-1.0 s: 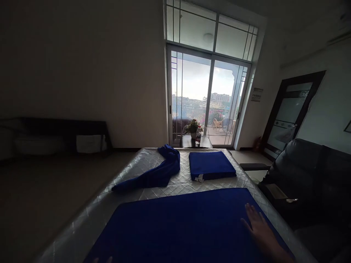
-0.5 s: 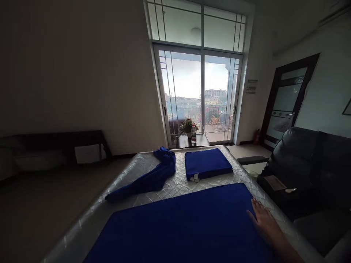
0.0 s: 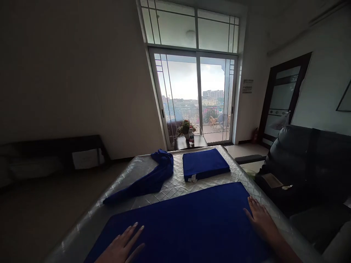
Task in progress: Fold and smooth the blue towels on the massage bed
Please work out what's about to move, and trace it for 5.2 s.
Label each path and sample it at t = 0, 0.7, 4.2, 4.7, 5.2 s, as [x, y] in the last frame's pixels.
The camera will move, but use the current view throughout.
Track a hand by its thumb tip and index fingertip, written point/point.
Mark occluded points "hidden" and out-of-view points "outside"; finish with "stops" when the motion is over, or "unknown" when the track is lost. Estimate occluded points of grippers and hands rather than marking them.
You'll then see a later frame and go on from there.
left hand: [140, 245]/[145, 228] [142, 218]/[150, 207] unknown
right hand: [244, 211]/[248, 199] [247, 211]/[249, 199] [233, 191]/[234, 184] [225, 190]/[221, 183] [190, 208]/[192, 196]

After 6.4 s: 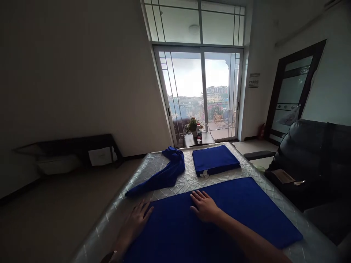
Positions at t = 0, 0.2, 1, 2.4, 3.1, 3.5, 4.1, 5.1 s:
left hand: [142, 216]/[153, 207] [145, 215]/[153, 206] [162, 205]/[164, 194] stops
right hand: [190, 207]/[190, 194] [215, 196]/[214, 186] [245, 185]/[245, 177] [183, 210]/[185, 195] [244, 183]/[242, 177] [239, 184]/[236, 177] [213, 197]/[213, 186] [248, 186]/[246, 179]

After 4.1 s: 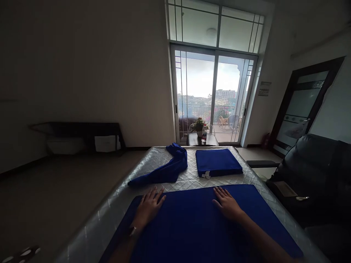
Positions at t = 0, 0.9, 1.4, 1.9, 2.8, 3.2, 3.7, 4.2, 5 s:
right hand: [214, 199]/[214, 189] [250, 194]/[248, 186] [223, 204]/[219, 192] [208, 222]/[204, 209] [230, 202]/[227, 191] [201, 203]/[203, 191] [245, 192]/[245, 185] stops

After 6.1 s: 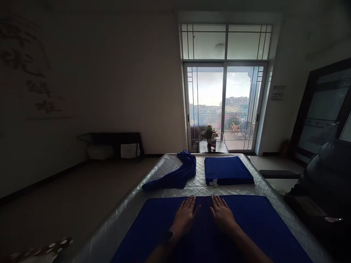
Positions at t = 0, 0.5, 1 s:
left hand: [200, 208]/[196, 198] [162, 207]/[155, 199] [192, 206]/[188, 196]

